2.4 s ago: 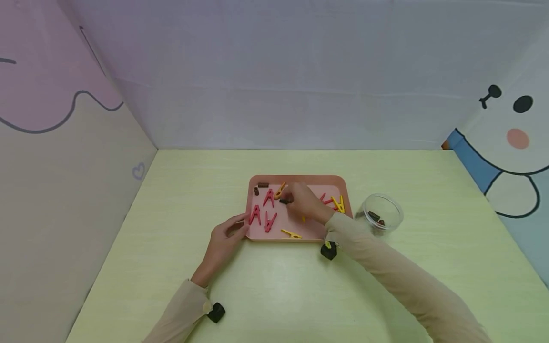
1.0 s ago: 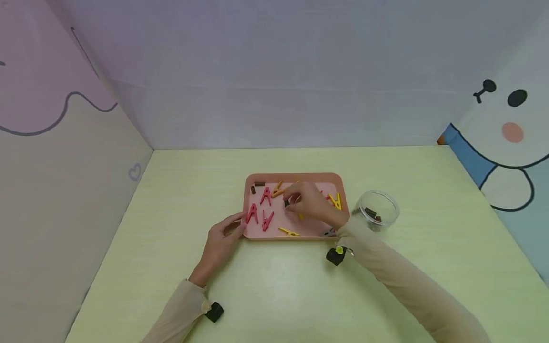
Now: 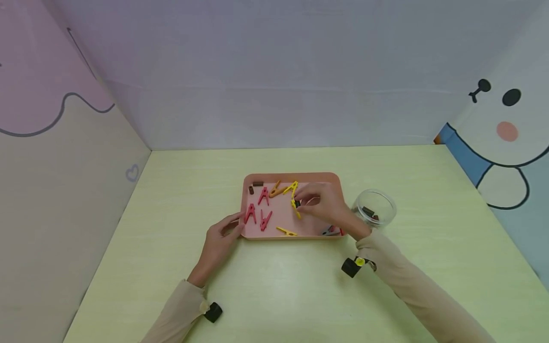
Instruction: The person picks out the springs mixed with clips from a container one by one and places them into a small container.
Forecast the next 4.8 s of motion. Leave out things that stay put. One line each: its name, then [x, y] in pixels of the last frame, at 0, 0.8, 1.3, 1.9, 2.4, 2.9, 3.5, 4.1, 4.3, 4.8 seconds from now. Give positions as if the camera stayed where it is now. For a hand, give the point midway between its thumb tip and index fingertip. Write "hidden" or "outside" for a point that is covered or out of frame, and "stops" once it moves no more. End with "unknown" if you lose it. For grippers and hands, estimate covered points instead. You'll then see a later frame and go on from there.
dark coil spring: [298, 203] [312, 201] [324, 202] [341, 200] [356, 199] [368, 200] [367, 206] [368, 211] [368, 211] hidden
right hand: [295, 205] [310, 204] [322, 204] [340, 203] [354, 202] [365, 203] [365, 208] [366, 204] [365, 201] [356, 198]

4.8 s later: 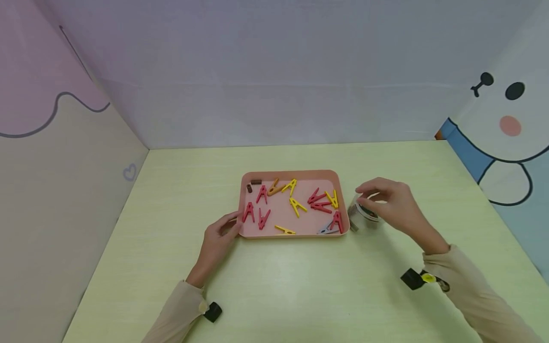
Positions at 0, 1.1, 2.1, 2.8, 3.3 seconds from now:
right hand: [355, 196] [324, 194] [296, 190] [280, 188] [269, 187]

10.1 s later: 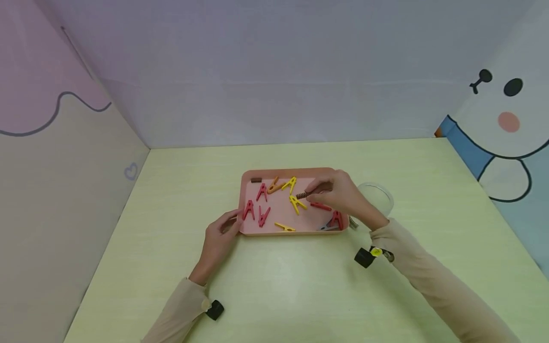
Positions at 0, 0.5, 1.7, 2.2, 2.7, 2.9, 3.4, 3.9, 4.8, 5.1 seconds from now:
brown coil spring: [302, 195] [310, 194] [331, 193] [339, 193] [348, 193] [352, 193] [360, 193] [364, 194] [363, 199] [364, 201]
right hand: [306, 197] [315, 196] [336, 194] [345, 194] [354, 194] [357, 194] [365, 195] [368, 195] [365, 198] [364, 199]

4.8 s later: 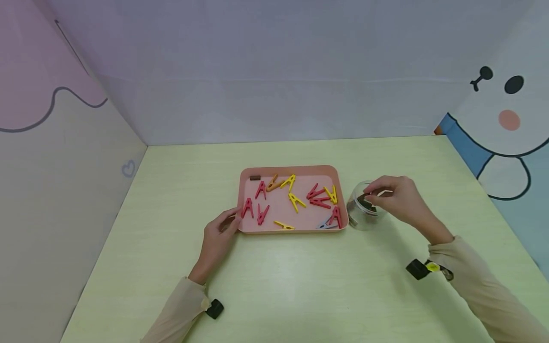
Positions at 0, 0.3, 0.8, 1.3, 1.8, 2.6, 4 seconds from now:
right hand: [364, 196] [363, 197] [366, 196] [358, 189] [334, 185] [296, 180] [260, 176]

